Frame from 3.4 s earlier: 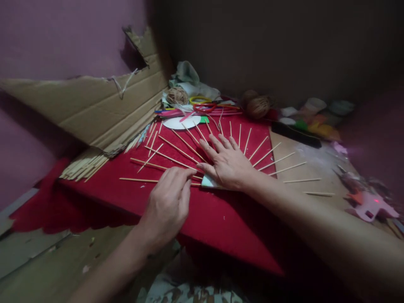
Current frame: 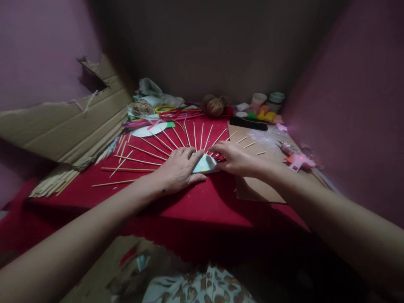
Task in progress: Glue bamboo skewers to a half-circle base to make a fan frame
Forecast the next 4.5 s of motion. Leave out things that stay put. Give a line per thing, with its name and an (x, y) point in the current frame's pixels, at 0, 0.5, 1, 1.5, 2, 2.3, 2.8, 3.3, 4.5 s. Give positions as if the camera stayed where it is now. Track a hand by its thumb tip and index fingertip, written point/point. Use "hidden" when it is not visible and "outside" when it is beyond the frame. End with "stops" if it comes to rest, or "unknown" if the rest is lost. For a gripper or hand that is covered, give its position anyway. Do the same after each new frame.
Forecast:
left hand: (207, 175)/(204, 152) (206, 174)/(204, 153) (202, 173)/(198, 149) (187, 150)/(190, 136) (187, 149)/(190, 138) (182, 144)/(185, 134) (186, 143)/(187, 137) (193, 150)/(193, 146) (187, 157)/(186, 140)
right hand: (216, 162)/(207, 154) (214, 169)/(214, 168) (218, 164)/(214, 166) (193, 145)/(191, 144) (191, 146)/(189, 142) (190, 143)/(189, 138) (189, 138)/(188, 137) (196, 148)/(194, 147) (201, 153)/(198, 141)

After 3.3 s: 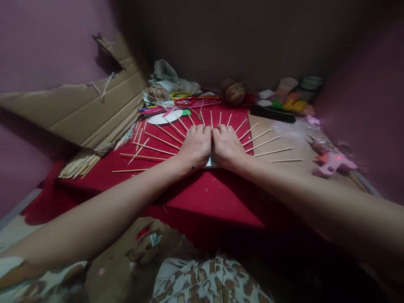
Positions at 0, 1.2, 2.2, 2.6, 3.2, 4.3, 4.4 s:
left hand: (210, 140)/(210, 134) (205, 146)/(205, 127) (213, 182)/(212, 153) (213, 181)/(210, 148) (204, 172)/(205, 146) (170, 148)/(180, 132) (172, 147)/(180, 133)
right hand: (213, 137)/(211, 135) (221, 143)/(217, 129) (217, 172)/(212, 150) (218, 172)/(213, 147) (211, 171)/(207, 145) (221, 162)/(216, 143) (220, 160)/(213, 142)

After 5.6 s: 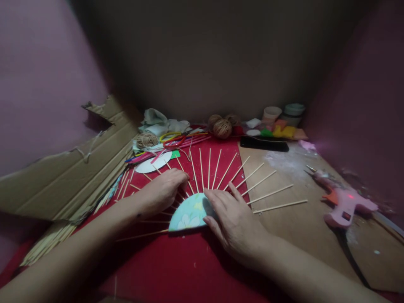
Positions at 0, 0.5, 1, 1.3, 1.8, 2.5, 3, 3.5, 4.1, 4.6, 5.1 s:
left hand: (180, 184)/(185, 192) (193, 181)/(204, 178) (206, 179)/(216, 178) (217, 183)/(230, 181) (231, 190)/(244, 190) (232, 179)/(241, 182) (189, 208)/(185, 216) (210, 251)/(194, 212) (177, 253)/(170, 218) (152, 248)/(139, 223) (151, 244)/(142, 218)
right hand: (207, 214)/(202, 194) (205, 218)/(201, 194) (201, 227)/(198, 206) (199, 230)/(200, 221) (198, 234)/(203, 229) (195, 242)/(204, 238) (213, 221)/(204, 221) (178, 195)/(182, 175) (173, 209)/(175, 180) (162, 205)/(173, 175) (157, 216)/(166, 183)

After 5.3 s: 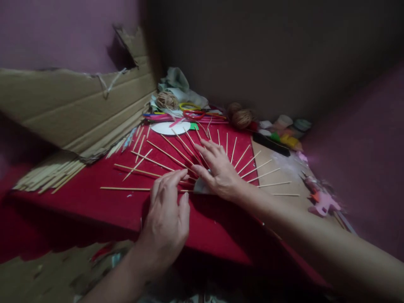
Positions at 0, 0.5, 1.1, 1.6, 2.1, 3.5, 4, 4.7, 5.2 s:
fan frame of bamboo skewers on a light blue half-circle base: (216, 182) (214, 181) hidden (396, 94) (327, 131) (284, 141) (296, 127) (276, 128) (272, 137)
left hand: (185, 192)/(189, 170) (187, 190)/(191, 175) (235, 165)/(222, 147) (258, 173)/(242, 138) (237, 159)/(246, 142) (285, 168)/(277, 179) unknown
right hand: (194, 165)/(196, 145) (220, 191)/(212, 167) unknown

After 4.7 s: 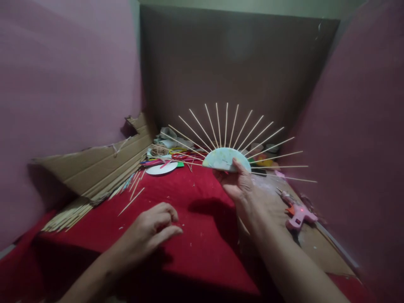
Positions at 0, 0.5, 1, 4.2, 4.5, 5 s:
fan frame of bamboo skewers on a light blue half-circle base: (227, 159) (223, 166) (216, 166) (206, 170) (212, 167) (218, 166)
left hand: (178, 225)/(172, 234) (197, 195)/(191, 199) (206, 168)/(202, 167) unknown
right hand: (230, 158)/(230, 157) (228, 166)/(228, 163) (228, 167)/(227, 166) (213, 176)/(210, 173) (219, 173)/(218, 172) (224, 173)/(224, 170)

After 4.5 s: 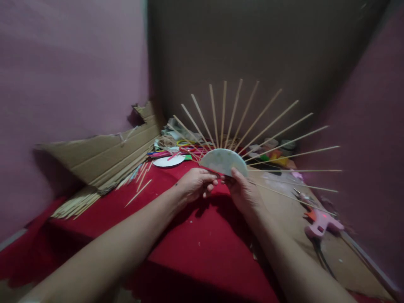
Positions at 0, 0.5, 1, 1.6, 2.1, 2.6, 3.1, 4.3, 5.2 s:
fan frame of bamboo skewers on a light blue half-circle base: (223, 162) (230, 161) (225, 163) (223, 163) (227, 160) (226, 163) (221, 165) (209, 162) (202, 154)
left hand: (222, 177)/(221, 178) outside outside/(114, 282) (204, 175)/(201, 180) (202, 204)/(196, 215) unknown
right hand: (232, 168)/(230, 167) (237, 168)/(237, 165) (233, 171)/(232, 167) (233, 172)/(230, 167) (237, 170)/(234, 165) (236, 170)/(233, 167) (236, 168)/(230, 166) (234, 167)/(234, 178) (233, 170)/(233, 170)

